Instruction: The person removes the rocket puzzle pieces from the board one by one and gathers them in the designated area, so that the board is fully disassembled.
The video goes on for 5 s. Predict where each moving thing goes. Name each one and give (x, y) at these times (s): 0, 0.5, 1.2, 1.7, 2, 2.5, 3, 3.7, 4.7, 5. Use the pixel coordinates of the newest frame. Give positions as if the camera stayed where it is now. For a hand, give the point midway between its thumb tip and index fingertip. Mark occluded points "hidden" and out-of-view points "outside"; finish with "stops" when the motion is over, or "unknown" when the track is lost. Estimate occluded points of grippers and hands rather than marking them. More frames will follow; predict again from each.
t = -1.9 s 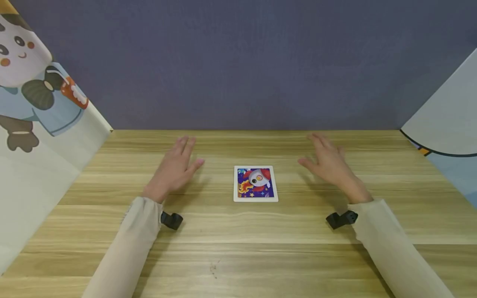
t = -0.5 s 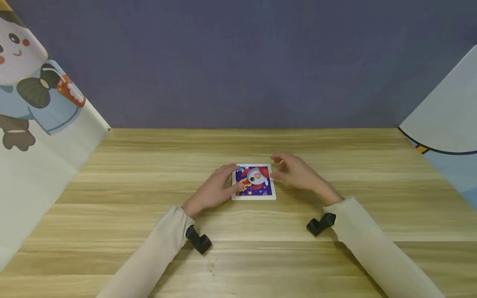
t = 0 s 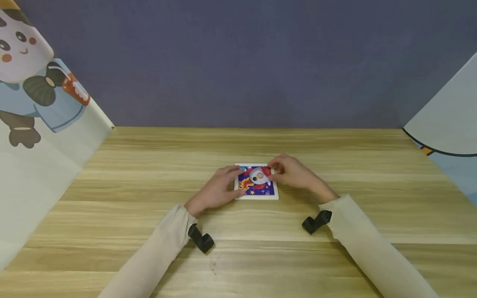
left hand: (246, 182) (254, 182) (262, 186) stops

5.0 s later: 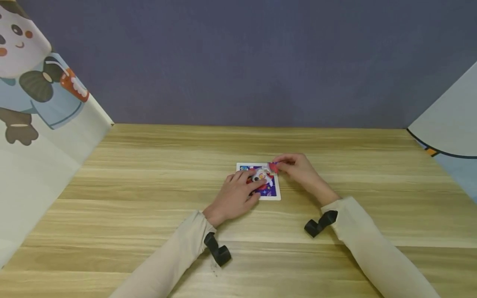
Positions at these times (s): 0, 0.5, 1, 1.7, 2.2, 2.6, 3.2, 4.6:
red and white corner puzzle piece: (273, 167) (282, 168) (295, 167) (315, 164) (326, 162) (332, 163) (334, 164) hidden
right hand: (278, 164) (288, 163) (300, 161) (320, 158) (331, 156) (337, 157) (340, 158) (320, 159)

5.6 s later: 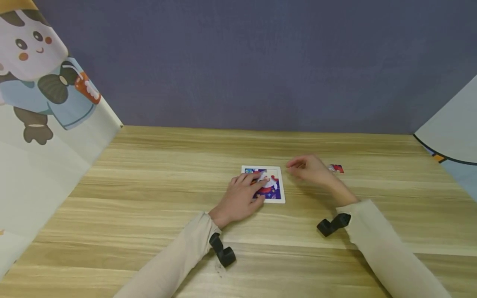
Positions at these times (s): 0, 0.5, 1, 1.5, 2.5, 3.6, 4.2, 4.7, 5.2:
white, red and purple edge puzzle piece: (274, 183) (274, 183) (274, 183) (273, 183) (273, 182) (273, 182) (278, 183) (288, 184) (299, 186)
right hand: (291, 169) (279, 172) (276, 177) (276, 177) (276, 175) (277, 175) (283, 176) (292, 177) (304, 179)

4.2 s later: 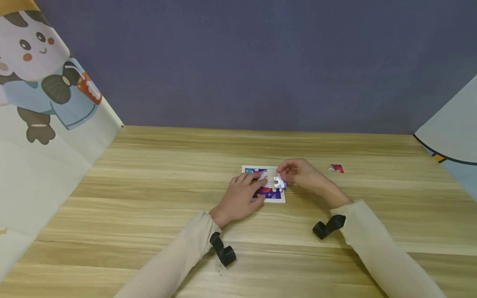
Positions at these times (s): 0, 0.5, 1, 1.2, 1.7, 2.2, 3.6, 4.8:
white, red and purple edge puzzle piece: (279, 183) (288, 184) (300, 185) (304, 185) (314, 186) (327, 185) (346, 186) (344, 180)
right hand: (284, 176) (292, 177) (304, 178) (308, 178) (318, 178) (331, 177) (349, 178) (347, 181)

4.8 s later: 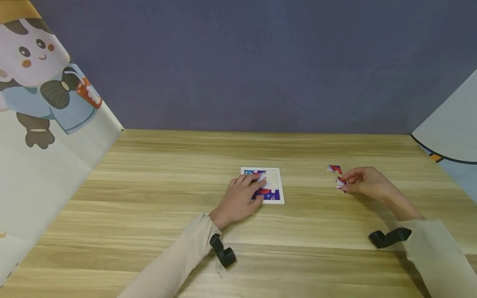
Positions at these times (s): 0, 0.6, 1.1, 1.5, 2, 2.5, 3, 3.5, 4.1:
right hand: (346, 185) (346, 191) (338, 189) (325, 187) (309, 187) (292, 190) (282, 195) (279, 198) (278, 201)

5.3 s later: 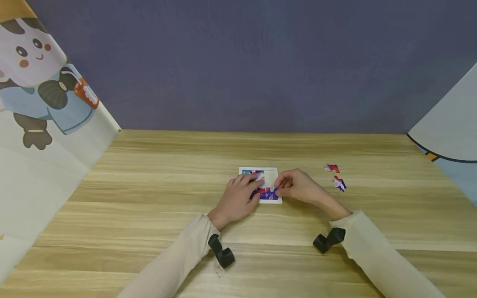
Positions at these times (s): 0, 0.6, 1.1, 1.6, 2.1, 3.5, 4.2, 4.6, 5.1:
purple corner puzzle piece: (272, 195) (272, 195) (273, 194) (274, 193) (283, 191) (320, 198) (337, 201) (344, 203) (350, 205)
right hand: (278, 192) (278, 192) (277, 191) (281, 189) (290, 188) (328, 195) (344, 197) (352, 198) (358, 202)

